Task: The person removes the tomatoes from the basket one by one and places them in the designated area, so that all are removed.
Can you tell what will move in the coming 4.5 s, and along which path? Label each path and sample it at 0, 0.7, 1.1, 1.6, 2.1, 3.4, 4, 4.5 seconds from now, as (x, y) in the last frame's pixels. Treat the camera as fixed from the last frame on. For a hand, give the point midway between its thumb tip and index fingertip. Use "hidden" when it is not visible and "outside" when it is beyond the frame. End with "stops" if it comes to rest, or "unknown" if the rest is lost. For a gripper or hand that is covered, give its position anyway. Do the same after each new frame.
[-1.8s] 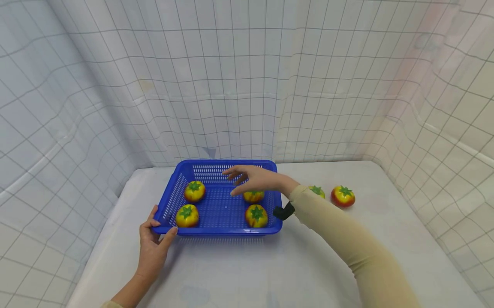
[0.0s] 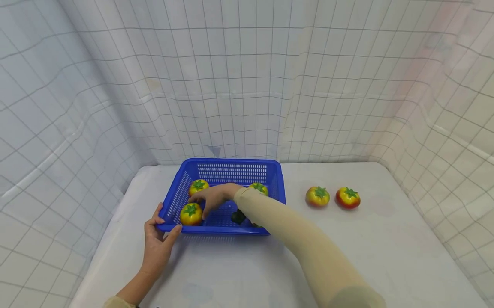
yellow-red tomato with green stem: (191, 215) (191, 217) (193, 218) (194, 218) (195, 218) (203, 202) (217, 193) (232, 187)
right hand: (188, 211) (188, 212) (189, 214) (189, 216) (188, 217) (196, 202) (210, 193) (224, 186)

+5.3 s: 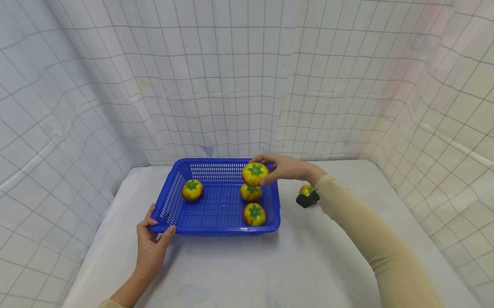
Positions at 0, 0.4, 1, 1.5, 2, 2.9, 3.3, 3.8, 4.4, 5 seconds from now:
yellow-red tomato with green stem: (255, 174) (276, 171) (298, 172) (321, 172) (341, 172) (364, 179) (368, 188) (369, 192) stops
right hand: (248, 173) (268, 171) (291, 171) (314, 172) (332, 172) (356, 179) (361, 187) (362, 191) stops

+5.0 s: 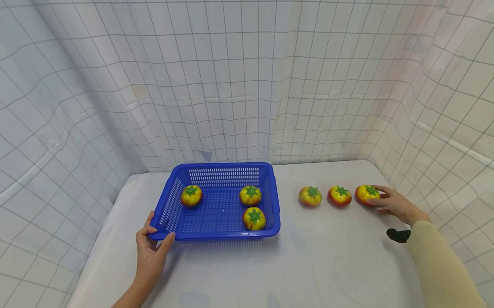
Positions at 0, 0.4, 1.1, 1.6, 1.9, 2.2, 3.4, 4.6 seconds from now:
right hand: (361, 194) (360, 195) (364, 195) (372, 183) (370, 176) (357, 169) (294, 169) (231, 177)

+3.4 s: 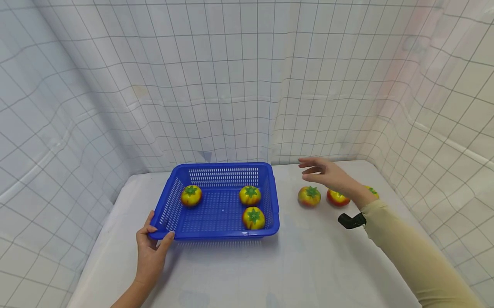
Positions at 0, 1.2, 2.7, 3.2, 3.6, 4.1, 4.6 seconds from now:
right hand: (293, 169) (231, 177) (190, 181) (189, 189) (188, 192) stops

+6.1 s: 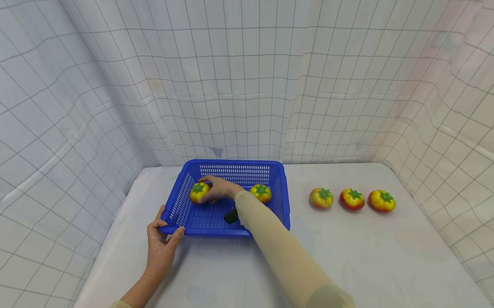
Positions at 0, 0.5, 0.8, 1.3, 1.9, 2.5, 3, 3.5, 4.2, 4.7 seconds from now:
yellow-red tomato with green stem: (200, 192) (201, 189) (207, 180) (229, 172) (268, 169) (304, 180) (317, 195) (323, 214) (327, 227) (326, 227)
right hand: (191, 192) (192, 189) (199, 180) (219, 169) (259, 167) (295, 178) (309, 194) (315, 212) (318, 223) (318, 224)

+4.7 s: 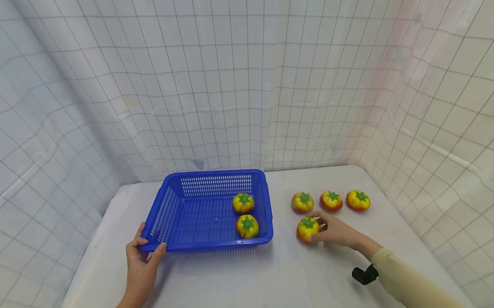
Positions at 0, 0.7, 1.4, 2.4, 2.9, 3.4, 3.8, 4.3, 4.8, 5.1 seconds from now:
right hand: (300, 227) (299, 227) (301, 227) (308, 223) (303, 204) (282, 193) (264, 185) (246, 181) (234, 180) (232, 183)

